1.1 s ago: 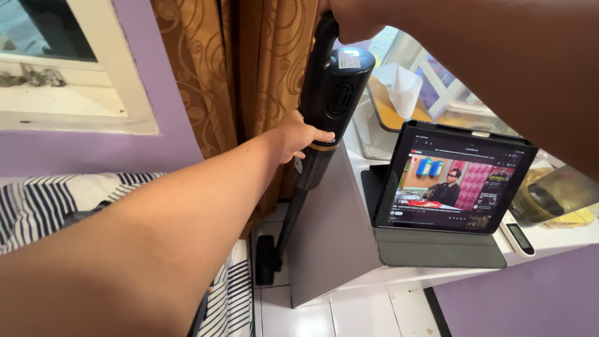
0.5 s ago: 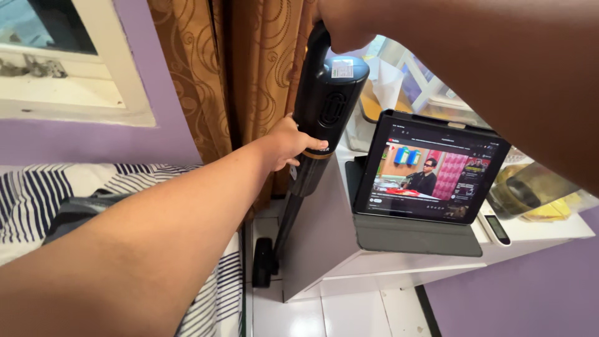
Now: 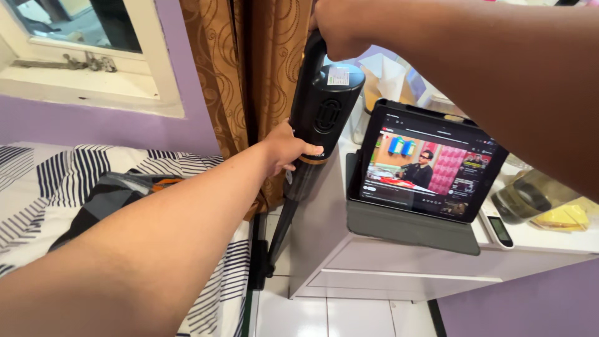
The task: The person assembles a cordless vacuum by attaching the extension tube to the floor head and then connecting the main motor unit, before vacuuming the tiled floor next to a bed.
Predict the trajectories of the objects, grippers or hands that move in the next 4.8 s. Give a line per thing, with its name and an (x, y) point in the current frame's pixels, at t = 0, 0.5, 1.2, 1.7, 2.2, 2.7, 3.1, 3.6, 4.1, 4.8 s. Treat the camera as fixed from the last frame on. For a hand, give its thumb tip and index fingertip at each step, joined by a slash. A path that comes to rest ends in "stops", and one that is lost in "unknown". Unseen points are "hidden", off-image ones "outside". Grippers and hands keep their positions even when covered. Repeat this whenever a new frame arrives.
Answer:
black cordless stick vacuum: (309, 168) (322, 196) (335, 288) outside outside outside outside outside hidden hidden
left hand: (321, 150)/(308, 123) (331, 175)/(325, 155) (350, 260)/(340, 221) outside/(345, 326) outside outside outside outside outside unknown
right hand: (343, 44)/(317, 40) (348, 69)/(343, 67) (375, 156)/(347, 137) (419, 297)/(386, 264) outside outside unknown

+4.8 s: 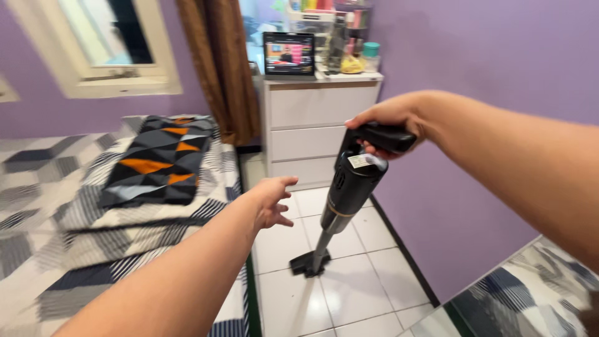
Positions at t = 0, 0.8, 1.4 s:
black cordless stick vacuum: (339, 213) (341, 264) (313, 274)
left hand: (296, 179)/(291, 183) (245, 243)/(255, 240) (209, 247)/(226, 241)
right hand: (346, 126)/(360, 140) (357, 171)/(367, 194) (332, 219)/(338, 245)

